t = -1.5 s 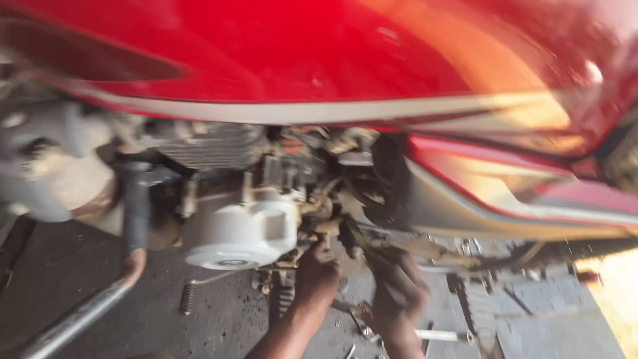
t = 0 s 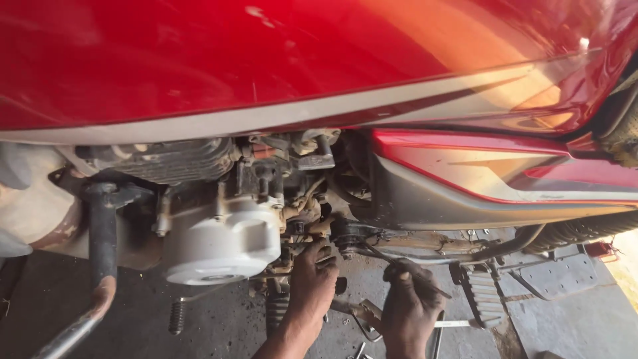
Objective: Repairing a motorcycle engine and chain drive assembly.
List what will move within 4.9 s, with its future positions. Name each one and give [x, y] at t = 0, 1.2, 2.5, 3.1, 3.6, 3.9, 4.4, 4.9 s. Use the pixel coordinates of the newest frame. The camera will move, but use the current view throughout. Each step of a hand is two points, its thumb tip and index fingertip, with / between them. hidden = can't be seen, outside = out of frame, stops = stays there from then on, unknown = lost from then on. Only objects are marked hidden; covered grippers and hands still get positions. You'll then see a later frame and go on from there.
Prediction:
dark metal wrench: [401, 268] [391, 244] [374, 238] [374, 238] [371, 240] [377, 237] [382, 243] [393, 245]
right hand: [405, 268]/[401, 266] [409, 239]/[410, 233] [375, 233]/[378, 225] [381, 232]/[388, 222] [380, 231]/[383, 225] [379, 230]/[380, 223] [388, 236]/[392, 228] [399, 237]/[402, 236]

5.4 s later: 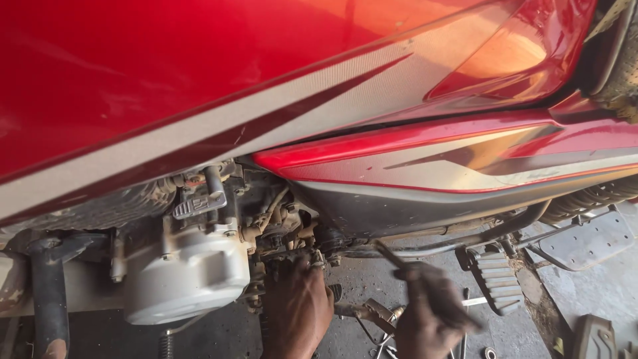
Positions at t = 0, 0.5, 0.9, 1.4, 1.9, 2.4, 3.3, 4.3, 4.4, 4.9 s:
dark metal wrench: [421, 279] [375, 244] [363, 243] [385, 251] [347, 238] [329, 236] [328, 257] [327, 244] [327, 242] [305, 241]
left hand: [318, 287]/[312, 269] [311, 303]/[308, 271] [314, 298]/[308, 271] [313, 298]/[306, 270] [311, 295]/[302, 265] [312, 278]/[290, 234] [298, 261]/[299, 246] [304, 273]/[289, 236] [304, 274]/[293, 236] [311, 273]/[303, 244]
right hand: [411, 274]/[409, 277] [381, 249]/[384, 243] [366, 242]/[371, 231] [388, 255]/[385, 246] [344, 241]/[348, 237] [311, 245]/[309, 235] [319, 266]/[317, 257] [327, 250]/[320, 246] [328, 247]/[317, 245] [298, 247]/[294, 246]

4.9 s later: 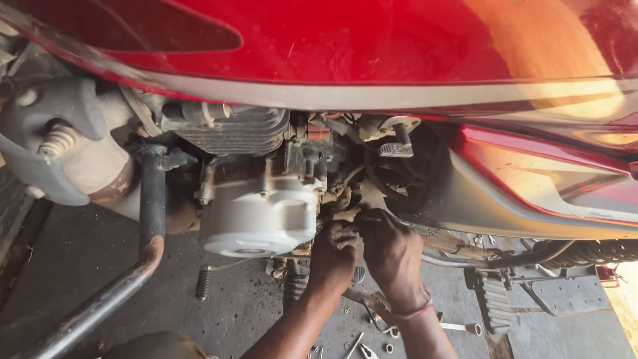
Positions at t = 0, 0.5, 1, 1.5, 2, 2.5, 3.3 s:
dark metal wrench: [371, 220] [376, 221] [386, 224] [426, 260] [433, 245] [418, 250] [484, 300]
left hand: [347, 253]/[346, 225] [346, 251]/[346, 226] [346, 248]/[347, 220] [347, 252]/[342, 211] [353, 261]/[346, 226] [355, 260]/[344, 225] [376, 299]/[383, 271]
right hand: [363, 223]/[358, 221] [372, 225]/[365, 218] [386, 224]/[375, 221] [403, 261]/[406, 252] [421, 244]/[424, 236] [429, 248]/[432, 249] [507, 313]/[497, 317]

